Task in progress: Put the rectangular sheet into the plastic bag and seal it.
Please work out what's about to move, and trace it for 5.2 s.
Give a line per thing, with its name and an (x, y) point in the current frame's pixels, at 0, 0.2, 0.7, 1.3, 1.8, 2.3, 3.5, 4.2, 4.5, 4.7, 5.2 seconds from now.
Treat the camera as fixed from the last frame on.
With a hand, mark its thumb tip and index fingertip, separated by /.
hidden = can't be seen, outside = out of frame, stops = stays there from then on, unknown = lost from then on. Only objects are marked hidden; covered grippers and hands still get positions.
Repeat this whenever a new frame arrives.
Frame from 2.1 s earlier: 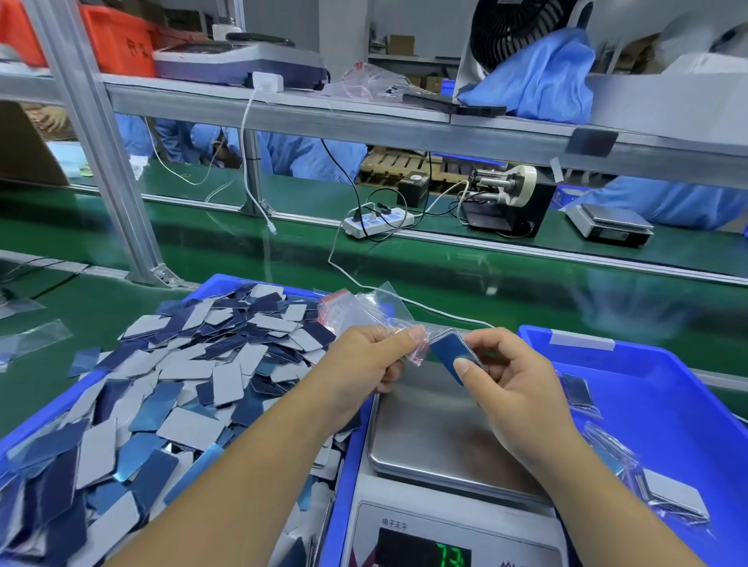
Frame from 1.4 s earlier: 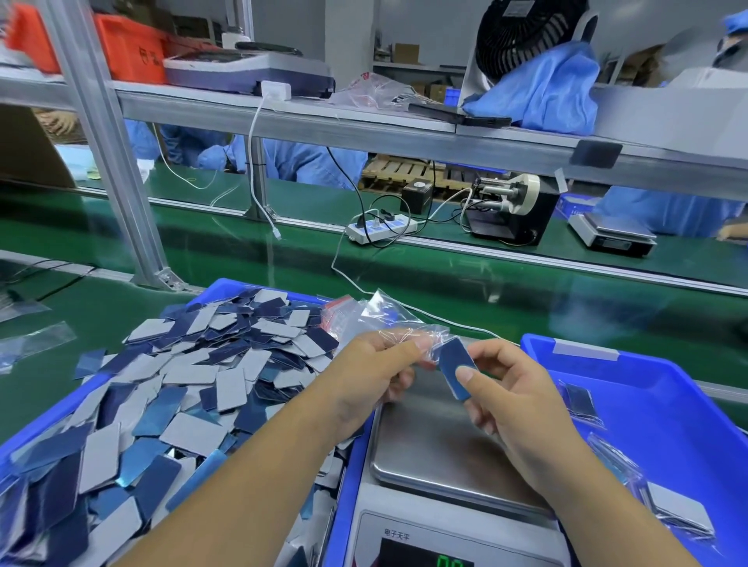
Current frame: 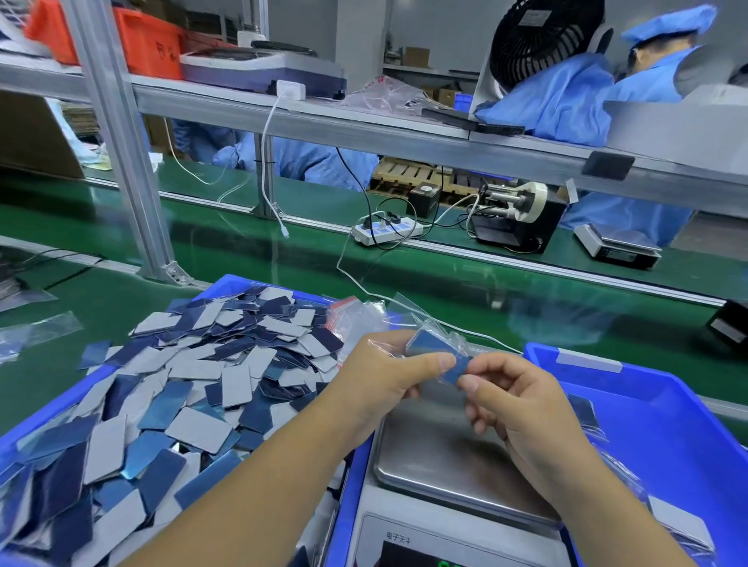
stack of blue rectangular sheets: (437, 353) (439, 363) (435, 358) (449, 351) (440, 361) (461, 394) (453, 414) (447, 417) (448, 414) (453, 418) (458, 416)
small clear zip bag: (418, 331) (431, 346) (430, 343) (444, 341) (440, 354) (462, 382) (452, 403) (447, 407) (448, 404) (452, 408) (457, 406)
left hand: (456, 362)/(459, 358) (473, 378)/(470, 371) (468, 374)/(453, 381) (469, 371)/(467, 374) (471, 382)/(474, 370) (455, 381)/(474, 352) (452, 372)/(447, 376) (460, 382)/(458, 387) (457, 377)/(452, 383) (459, 382)/(461, 384) (451, 382)/(452, 383)
right hand: (459, 385)/(464, 375) (464, 382)/(472, 376) (459, 388)/(464, 369) (461, 383)/(475, 367) (457, 374)/(470, 369) (473, 370)/(484, 354) (467, 384)/(484, 373) (457, 385)/(480, 373) (471, 387)/(492, 379) (469, 388)/(479, 381) (474, 390)/(500, 380)

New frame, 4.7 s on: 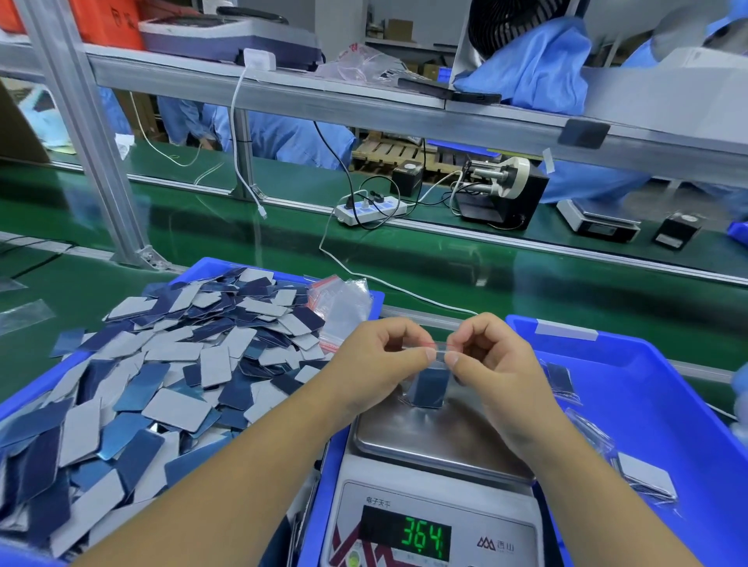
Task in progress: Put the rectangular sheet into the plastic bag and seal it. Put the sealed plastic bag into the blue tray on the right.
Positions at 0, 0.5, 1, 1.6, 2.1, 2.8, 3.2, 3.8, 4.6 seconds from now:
stack of blue rectangular sheets: (430, 387) (434, 385) (462, 387) (457, 398) (457, 398) (457, 398) (458, 393) (573, 391) hidden
small clear zip bag: (430, 378) (434, 375) (460, 375) (454, 390) (454, 390) (454, 390) (449, 386) (559, 383) hidden
left hand: (435, 352)/(437, 354) (427, 352)/(427, 352) (443, 351)/(449, 352) (420, 357)/(435, 362) (409, 356)/(409, 377) (407, 363)/(407, 387) (393, 344)/(397, 368) (361, 315)/(370, 338) (276, 283)/(285, 317)
right hand: (444, 357)/(453, 350) (449, 358)/(473, 347) (481, 357)/(503, 355) (489, 377)/(490, 372) (504, 385)/(495, 382) (500, 390)/(493, 393) (439, 402)/(443, 366) (563, 406)/(558, 380) (263, 459)/(271, 390)

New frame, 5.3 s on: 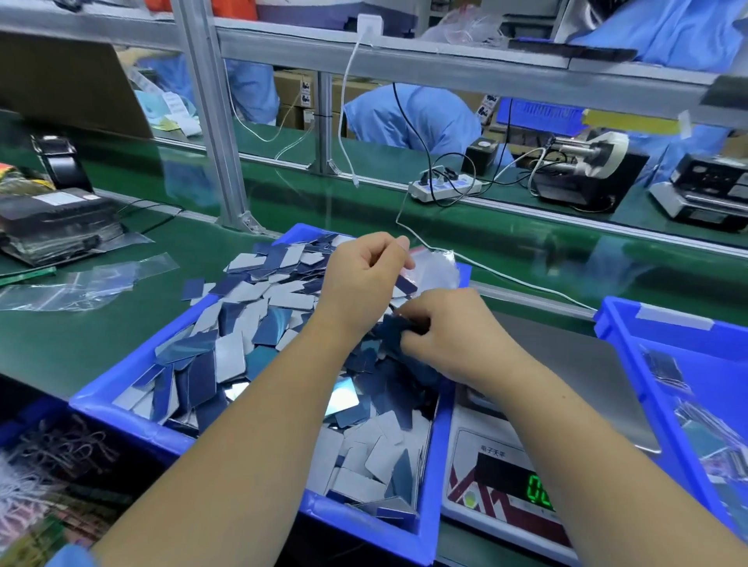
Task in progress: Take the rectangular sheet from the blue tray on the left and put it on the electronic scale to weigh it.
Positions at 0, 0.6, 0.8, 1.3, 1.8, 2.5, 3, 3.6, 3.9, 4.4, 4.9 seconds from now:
stack of blue rectangular sheets: (400, 330) (443, 287) (470, 301) (561, 375) (560, 379) (560, 379) (562, 374) (568, 362) (552, 338) (546, 338) (545, 341)
left hand: (400, 239)/(406, 270) (441, 293)/(442, 272) (450, 303)/(454, 294) (507, 306)/(522, 283) (483, 311)/(503, 314) (479, 309)/(498, 318) (562, 406)/(550, 357) (560, 393)/(548, 349) (551, 361)/(546, 325) (533, 348)/(546, 329) (530, 347)/(544, 330)
right hand: (407, 336)/(412, 345) (446, 286)/(450, 278) (474, 298)/(476, 292) (562, 360)/(551, 351) (587, 339)/(583, 345) (558, 360)/(568, 345) (555, 399)/(575, 366) (562, 389)/(568, 366) (543, 363)/(552, 333) (536, 355)/(546, 335) (556, 323)/(557, 322)

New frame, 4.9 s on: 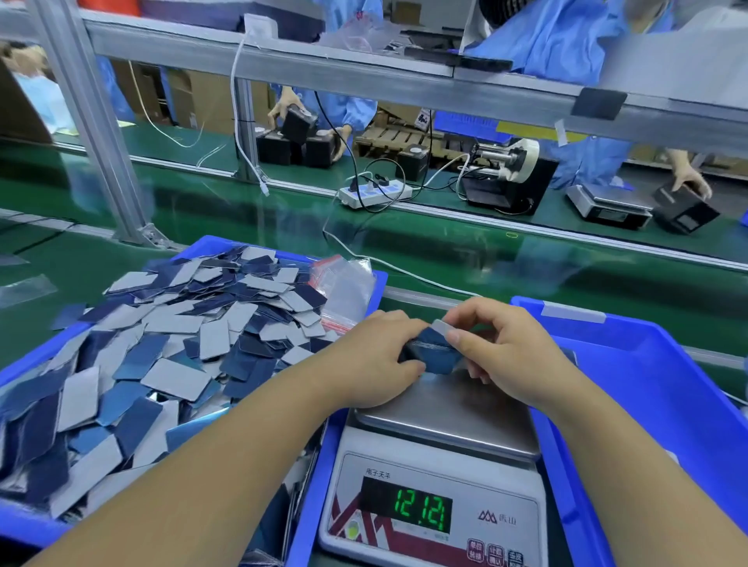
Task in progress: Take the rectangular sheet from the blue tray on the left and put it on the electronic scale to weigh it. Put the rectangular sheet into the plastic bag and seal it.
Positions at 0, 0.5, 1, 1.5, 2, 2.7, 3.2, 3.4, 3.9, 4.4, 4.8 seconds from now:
stack of blue rectangular sheets: (435, 350) (439, 349) (429, 353) (439, 347) (433, 356) (443, 315) (453, 307) (453, 307) (454, 309) (450, 313) (439, 322)
small clear zip bag: hidden hidden hidden hidden (342, 295) (416, 284) (404, 273) (401, 279) (387, 277) (375, 279) (375, 283)
left hand: (424, 356)/(439, 337) (428, 353)/(442, 341) (423, 358)/(431, 318) (415, 345)/(439, 276) (328, 310)/(325, 305) (416, 317)/(403, 308) (433, 319)/(431, 322) (426, 324)/(428, 325) (414, 291)/(396, 314) (416, 302)/(404, 326) (409, 278)/(409, 302)
right hand: (446, 331)/(443, 331) (457, 335)/(450, 321) (430, 364)/(418, 314) (419, 358)/(415, 343) (427, 359)/(429, 359) (435, 316)/(447, 309) (442, 311)/(458, 304) (446, 313)/(459, 305) (444, 316)/(457, 308) (448, 320)/(454, 311) (436, 329)/(444, 319)

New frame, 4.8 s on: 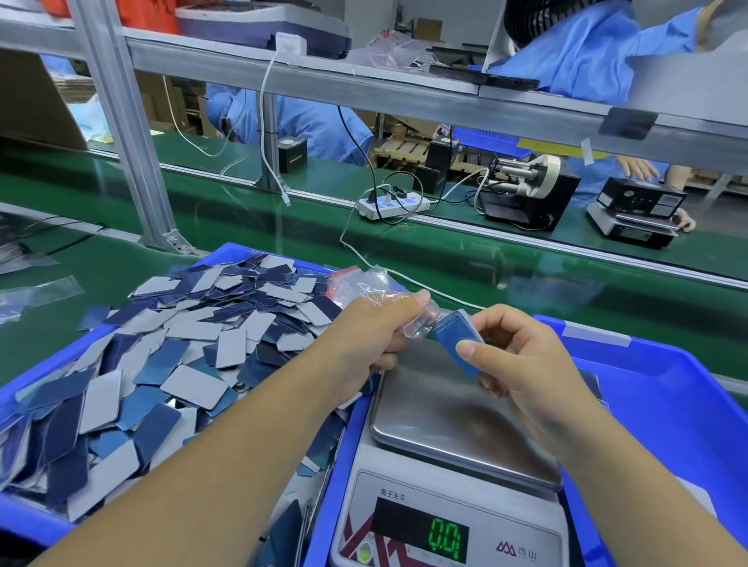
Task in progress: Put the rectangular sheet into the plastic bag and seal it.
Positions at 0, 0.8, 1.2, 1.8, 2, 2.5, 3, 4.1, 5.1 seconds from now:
stack of blue rectangular sheets: (460, 341) (455, 341) (441, 331) (428, 321) (429, 323) (444, 307) (437, 311) (449, 326) (448, 361)
small clear zip bag: (395, 298) (420, 308) (418, 311) (422, 306) (426, 307) (442, 293) (437, 300) (451, 319) (449, 354)
left hand: (430, 294)/(429, 319) (456, 338)/(464, 331) (461, 345)/(467, 336) (464, 338)/(460, 327) (461, 344)/(464, 331) (453, 322)/(464, 312) (453, 334)/(465, 325) (448, 336)/(463, 306) (443, 331)/(443, 329)
right hand: (457, 348)/(465, 339) (453, 352)/(468, 328) (460, 344)/(471, 336) (458, 330)/(456, 330) (454, 329)/(460, 328) (474, 324)/(473, 321) (462, 329)/(463, 325) (472, 319)/(482, 310) (466, 335)/(476, 324)

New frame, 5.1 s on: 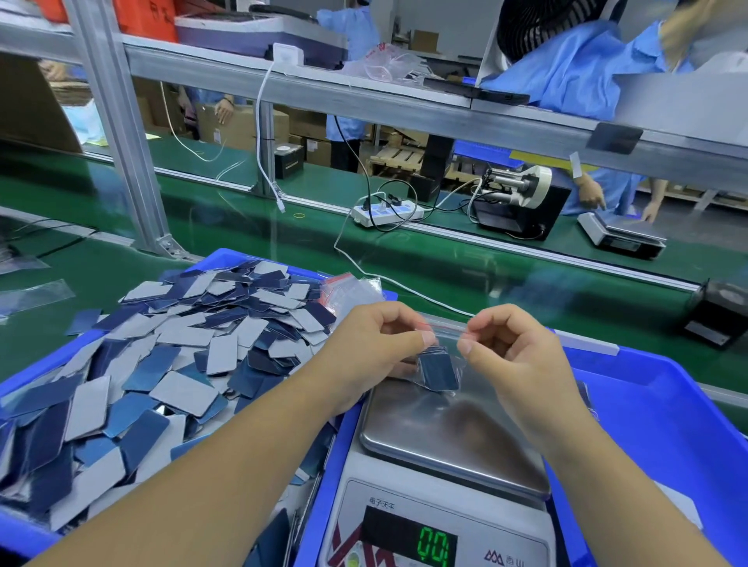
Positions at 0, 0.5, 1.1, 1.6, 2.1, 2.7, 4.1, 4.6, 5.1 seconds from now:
stack of blue rectangular sheets: (438, 369) (444, 377) (438, 379) (437, 378) (437, 380) (434, 385) (453, 375) (448, 402) (447, 402)
small clear zip bag: (439, 362) (444, 369) (440, 370) (439, 368) (438, 371) (434, 376) (450, 368) (454, 416) (453, 416)
left hand: (434, 339)/(434, 337) (443, 348)/(438, 346) (440, 346)/(440, 347) (432, 339)/(432, 342) (439, 344)/(436, 346) (444, 352)/(443, 353) (439, 349)/(434, 352) (419, 320)/(405, 340) (423, 325)/(402, 345)
right hand: (456, 343)/(466, 333) (455, 349)/(461, 336) (449, 347)/(471, 332) (459, 340)/(484, 336) (453, 347)/(470, 338) (443, 351)/(463, 343) (469, 356)/(469, 361) (466, 378)/(481, 402) (455, 387)/(465, 402)

